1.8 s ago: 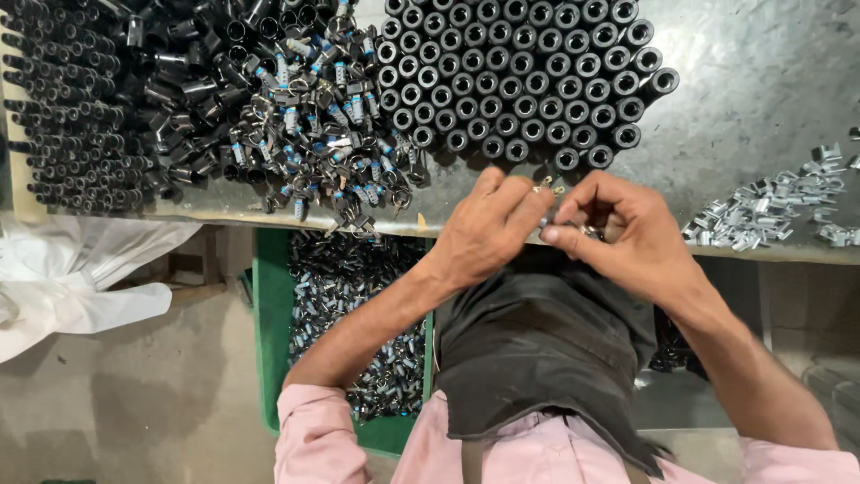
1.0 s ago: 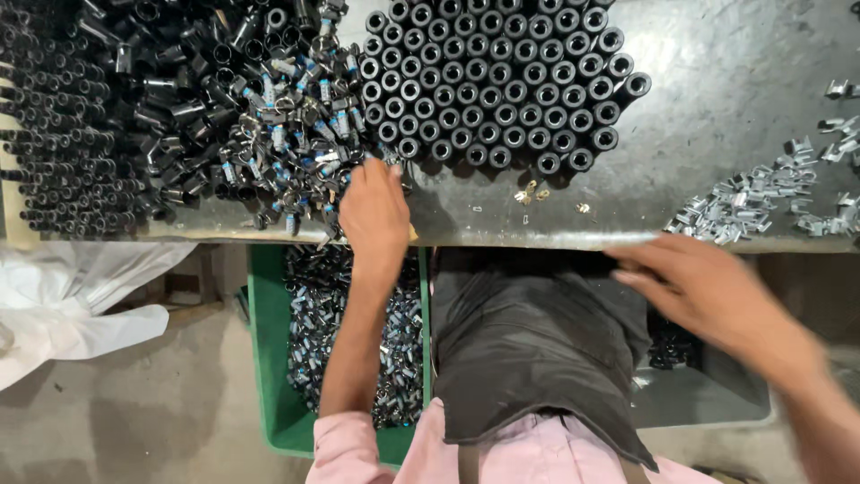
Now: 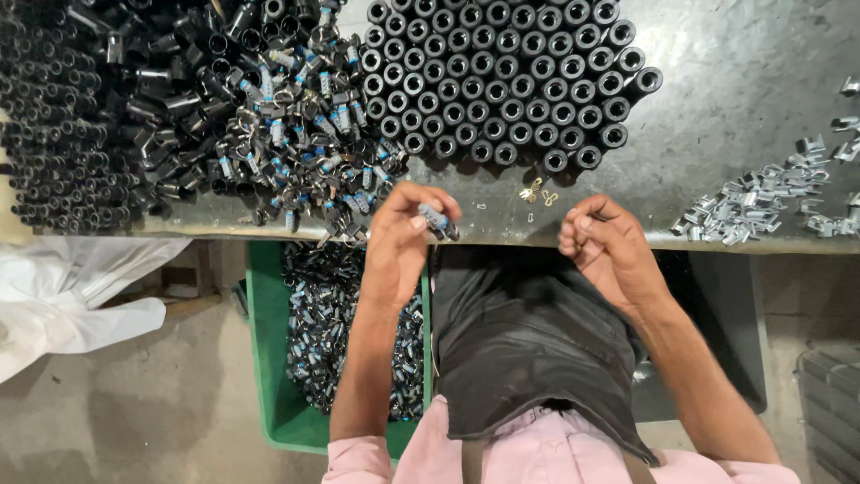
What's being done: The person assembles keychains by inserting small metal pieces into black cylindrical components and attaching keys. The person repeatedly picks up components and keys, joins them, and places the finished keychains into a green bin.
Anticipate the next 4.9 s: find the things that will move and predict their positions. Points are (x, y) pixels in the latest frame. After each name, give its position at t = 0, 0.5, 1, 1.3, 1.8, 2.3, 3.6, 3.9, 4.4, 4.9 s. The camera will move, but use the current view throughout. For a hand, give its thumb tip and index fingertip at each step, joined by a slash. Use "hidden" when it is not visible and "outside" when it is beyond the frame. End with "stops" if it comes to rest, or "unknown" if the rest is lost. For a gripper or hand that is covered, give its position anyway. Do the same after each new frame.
grey lock core with key: (435, 221) (503, 250) (518, 241) (550, 258) (566, 222) (545, 238) (536, 245) (555, 249) (655, 314) hidden
black cylindrical housing: (505, 153) (505, 153) (505, 153) (505, 153) (524, 209) (506, 230) (495, 238) (500, 241) (638, 320) hidden
left hand: (422, 219)/(430, 206) (495, 238)/(505, 230) (504, 235)/(509, 231) (533, 239)/(517, 238) (526, 228)/(520, 187) (525, 246)/(533, 218) (506, 236)/(519, 207) (520, 239)/(530, 209) (609, 346)/(610, 302) (397, 183)/(382, 178)
right hand: (580, 220)/(578, 217) (561, 233)/(560, 220) (537, 245)/(544, 232) (559, 247)/(542, 235) (574, 229)/(556, 203) (542, 253)/(555, 236) (529, 261)/(542, 237) (535, 252)/(550, 231) (665, 328)/(663, 280) (557, 250)/(559, 197)

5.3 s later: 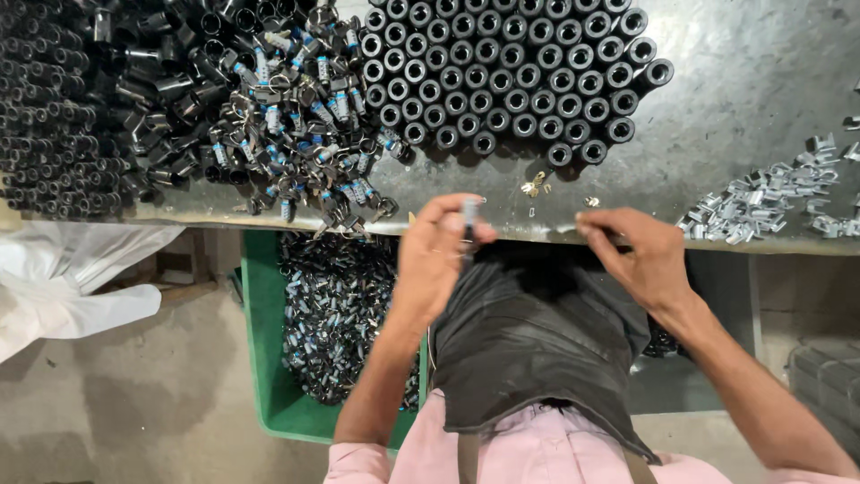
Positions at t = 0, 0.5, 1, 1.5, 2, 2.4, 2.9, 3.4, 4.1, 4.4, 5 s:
grey lock core with key: (469, 223) (516, 233) (535, 227) (591, 222) (533, 231) (550, 247) hidden hidden hidden hidden hidden
black cylindrical housing: (485, 141) (485, 141) (485, 141) (485, 141) (511, 226) (526, 241) hidden hidden hidden hidden hidden
grey lock core with key: hidden hidden hidden hidden hidden hidden (393, 156) (415, 206) (502, 235) (507, 230) (536, 245)
left hand: (455, 216)/(469, 205) (503, 220)/(527, 217) (520, 230)/(532, 220) (500, 164)/(482, 160) (507, 227)/(520, 200) (522, 249)/(537, 216) (391, 171)/(387, 154) (415, 196)/(424, 191) (512, 242)/(509, 224) (494, 231)/(509, 220) (523, 246)/(529, 251)
right hand: (584, 230)/(584, 217) (576, 210)/(583, 204) (552, 227)/(564, 222) (593, 224)/(574, 220) (529, 246)/(528, 221) (543, 262)/(547, 243) (574, 252)/(565, 212) (552, 254)/(554, 242) (529, 232)/(538, 225) (524, 232)/(535, 223) (540, 237)/(522, 229)

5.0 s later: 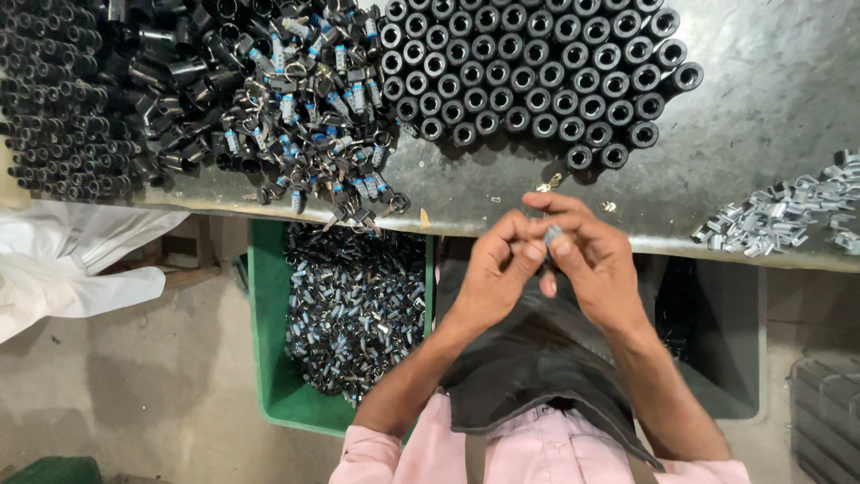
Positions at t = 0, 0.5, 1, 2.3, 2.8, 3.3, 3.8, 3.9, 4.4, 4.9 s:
grey lock core with key: (551, 239) (555, 220) (551, 242) hidden hidden hidden hidden hidden hidden hidden
black cylindrical housing: (464, 134) (481, 165) (518, 235) hidden hidden hidden hidden hidden hidden hidden
black cylindrical housing: (431, 129) (443, 139) hidden (436, 199) (474, 212) (497, 244) (492, 176) stops
grey lock core with key: hidden hidden hidden hidden hidden hidden hidden (353, 144) (372, 154) (422, 204)
left hand: (538, 240)/(542, 245) (499, 172)/(486, 159) (518, 231)/(532, 211) (445, 207)/(437, 185) (474, 228)/(481, 192) (502, 261)/(512, 227) (401, 159)/(387, 147) (383, 158)/(368, 147) (379, 163)/(362, 154) (410, 204)/(431, 213)
right hand: (555, 232)/(536, 223) (558, 220)/(540, 209) (533, 242)/(541, 223) (462, 195)/(465, 177) (497, 217)/(492, 201) (531, 283)/(521, 242) (555, 241)/(572, 192) (557, 250)/(574, 200) (563, 253)/(576, 198) (580, 243)/(581, 229)

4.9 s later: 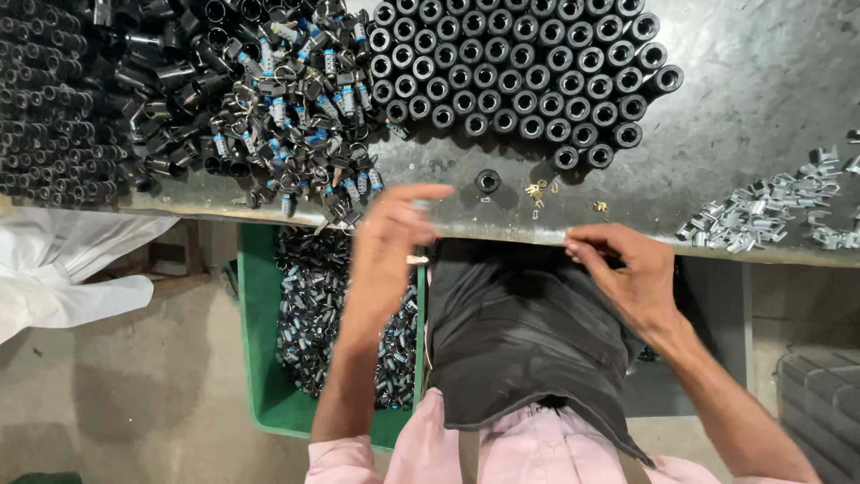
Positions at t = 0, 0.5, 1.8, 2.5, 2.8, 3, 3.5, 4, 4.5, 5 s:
black cylindrical housing: (486, 181) (486, 181) (505, 216) (600, 254) hidden hidden hidden hidden hidden hidden
grey lock core with key: (419, 208) (509, 229) (536, 223) (623, 254) hidden hidden hidden hidden hidden hidden
grey lock core with key: hidden hidden hidden hidden hidden (399, 181) (496, 225) (520, 225) (548, 234) (564, 230)
black cylindrical housing: (476, 125) (476, 125) (476, 125) (476, 125) (476, 125) (476, 125) (476, 125) (476, 125) (476, 125) (482, 160)
left hand: (407, 208)/(428, 217) (500, 228)/(508, 212) (506, 234)/(510, 203) (577, 293)/(593, 251) (417, 188)/(392, 189) (413, 189)/(391, 170) (488, 219)/(500, 207) (511, 230)/(518, 217) (535, 243)/(541, 233) (495, 172)/(484, 162)
right hand: (575, 247)/(575, 234) (543, 232)/(541, 211) (545, 232)/(529, 207) (587, 280)/(596, 256) (597, 276)/(588, 243) (525, 228)/(532, 187) (545, 232)/(543, 219) (534, 226)/(542, 219) (553, 235)/(550, 214) (569, 226)/(552, 222)

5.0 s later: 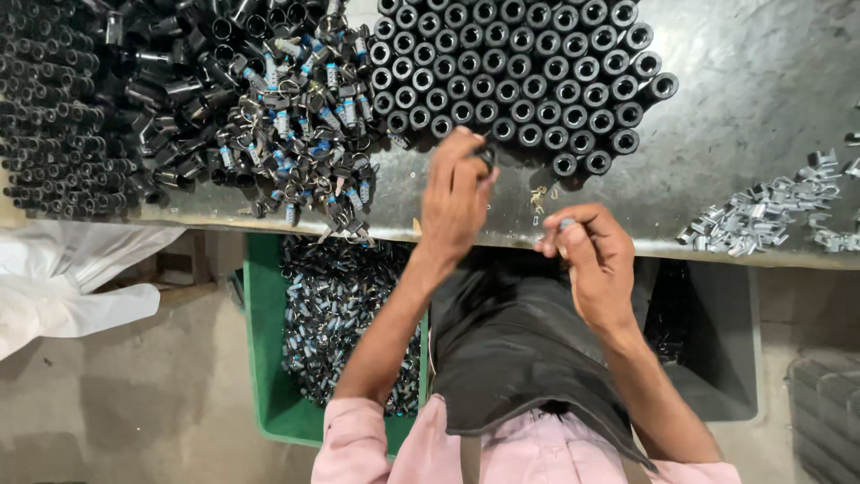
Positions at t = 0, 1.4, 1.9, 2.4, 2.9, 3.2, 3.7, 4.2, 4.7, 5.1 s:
grey lock core with key: hidden (420, 209) (396, 197) (516, 231) (528, 227) (549, 233) (549, 212) (542, 220) (595, 246) (638, 267)
black cylindrical housing: (504, 129) (504, 129) (504, 129) (504, 129) (504, 129) (504, 129) (501, 186) (517, 215) (564, 245) (603, 270)
left hand: (495, 171)/(484, 161) (424, 204)/(398, 216) (399, 199)/(392, 189) (502, 233)/(517, 220) (515, 236)/(525, 218) (534, 225)/(533, 221) (507, 201)/(501, 174) (519, 210)/(537, 190) (519, 225)/(544, 196) (588, 305)/(602, 242)
right hand: (569, 224)/(553, 221) (646, 302)/(642, 261) (513, 249)/(515, 201) (544, 232)/(543, 222) (540, 230)/(553, 218) (561, 230)/(542, 218) (558, 223)/(538, 198) (539, 232)/(547, 212) (556, 238)/(544, 224) (622, 287)/(623, 258)

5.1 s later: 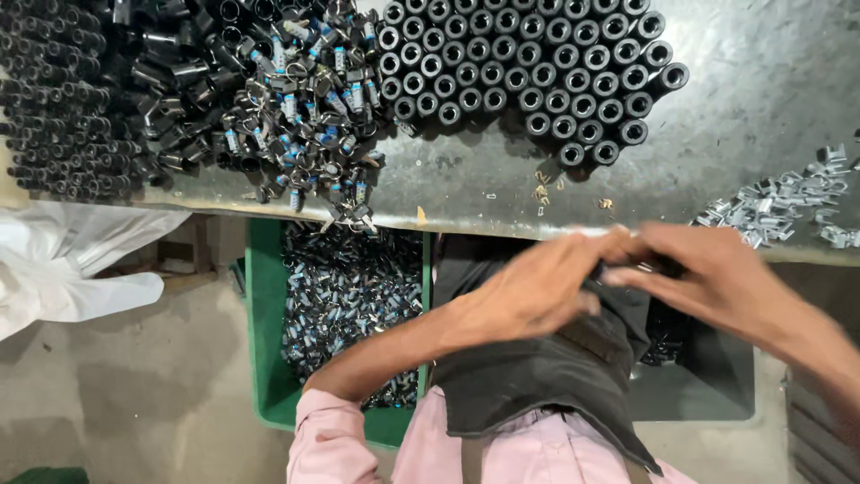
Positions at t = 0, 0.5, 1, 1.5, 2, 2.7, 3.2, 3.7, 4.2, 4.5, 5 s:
grey lock core with key: hidden (395, 135) (331, 167) (507, 217) (555, 207) (530, 232) (628, 251) hidden hidden hidden hidden
black cylindrical housing: (449, 113) (449, 113) (449, 113) (449, 113) (449, 113) (504, 228) (598, 255) hidden hidden hidden hidden
grey lock core with key: hidden hidden hidden hidden hidden hidden hidden (387, 137) (435, 197) (499, 221) (520, 227)
left hand: (588, 304)/(601, 241) (406, 128)/(386, 133) (325, 160)/(318, 158) (492, 219)/(500, 206) (482, 158)/(458, 144) (503, 225)/(516, 204) (580, 305)/(593, 253) (395, 138)/(375, 141) (432, 195)/(437, 177) (484, 226)/(493, 214) (509, 234)/(516, 219)
right hand: (621, 286)/(623, 257) (519, 210)/(533, 177) (513, 254)/(513, 242) (523, 213)/(534, 206) (558, 213)/(537, 206) (525, 239)/(526, 221) (590, 274)/(605, 248) (550, 232)/(562, 176) (558, 223)/(550, 212) (516, 220)/(527, 212) (533, 230)/(545, 221)

